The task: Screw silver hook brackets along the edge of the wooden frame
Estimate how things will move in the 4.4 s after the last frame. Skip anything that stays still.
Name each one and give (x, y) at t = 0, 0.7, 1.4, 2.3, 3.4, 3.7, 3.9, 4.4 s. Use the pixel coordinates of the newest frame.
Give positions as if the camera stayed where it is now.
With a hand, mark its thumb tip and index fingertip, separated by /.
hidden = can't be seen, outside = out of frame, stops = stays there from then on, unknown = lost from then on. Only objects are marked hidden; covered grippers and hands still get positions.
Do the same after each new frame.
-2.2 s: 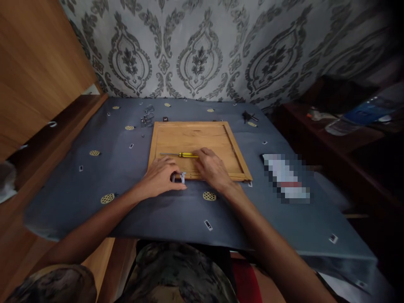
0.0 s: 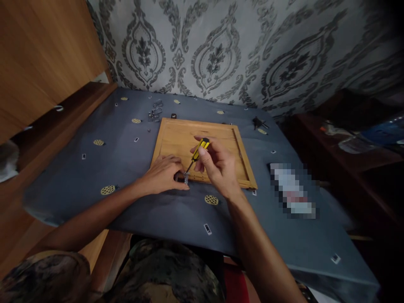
right hand: (197, 148)/(192, 142) (189, 154)/(196, 152) (200, 149)/(209, 154) (191, 159)/(204, 154) (199, 151)/(211, 154) (194, 153)/(208, 154) (197, 153)/(197, 147) (189, 157)/(197, 152)

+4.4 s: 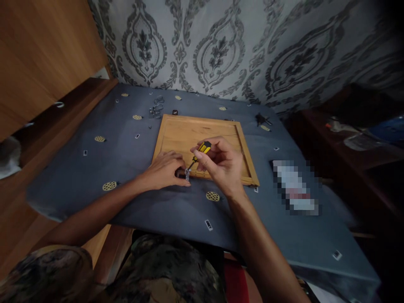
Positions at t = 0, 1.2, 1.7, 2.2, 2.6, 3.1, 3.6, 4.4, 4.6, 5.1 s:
yellow and black screwdriver: (199, 155) (204, 151) (201, 152) (198, 152) (197, 152) (208, 150) (200, 153) (198, 152) (197, 153) (206, 151)
right hand: (191, 153)/(199, 148) (200, 143)/(211, 146) (194, 147)/(205, 148) (190, 154)/(198, 149) (190, 155)/(194, 146) (199, 145)/(218, 148) (189, 150)/(208, 150) (190, 156)/(196, 149) (188, 156)/(196, 152) (199, 143)/(216, 150)

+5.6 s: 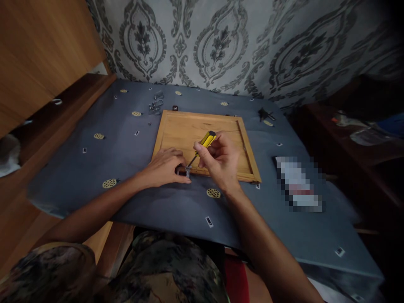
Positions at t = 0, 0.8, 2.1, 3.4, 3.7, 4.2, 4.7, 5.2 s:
yellow and black screwdriver: (201, 149) (201, 152) (204, 151) (210, 147) (204, 150) (201, 151) (201, 152) (199, 152)
right hand: (189, 145)/(208, 147) (188, 153)/(203, 154) (194, 148)/(208, 152) (205, 141)/(215, 147) (195, 147)/(210, 152) (194, 150)/(201, 148) (191, 155)/(201, 151) (189, 153)/(203, 153)

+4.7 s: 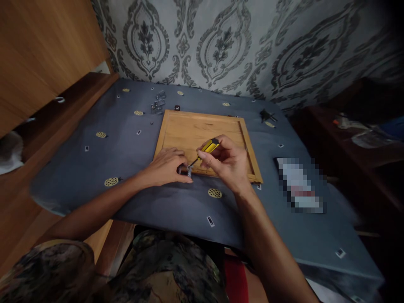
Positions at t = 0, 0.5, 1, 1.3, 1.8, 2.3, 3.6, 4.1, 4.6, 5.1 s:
right hand: (194, 154)/(204, 151) (192, 153)/(206, 153) (201, 146)/(215, 150) (196, 148)/(210, 151) (197, 150)/(200, 147) (196, 153)/(200, 145) (198, 151)/(204, 146) (198, 149)/(206, 151) stops

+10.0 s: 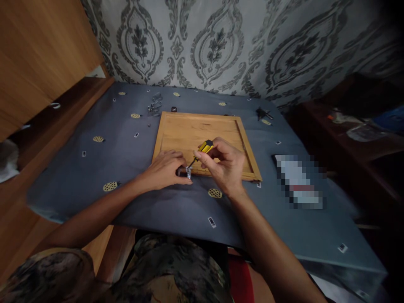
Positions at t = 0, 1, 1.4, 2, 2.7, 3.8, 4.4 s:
right hand: (191, 150)/(202, 157) (191, 150)/(207, 159) (191, 153)/(198, 151) (192, 150)/(204, 155) (199, 148)/(203, 152) (194, 145)/(195, 135) (193, 129)/(197, 157)

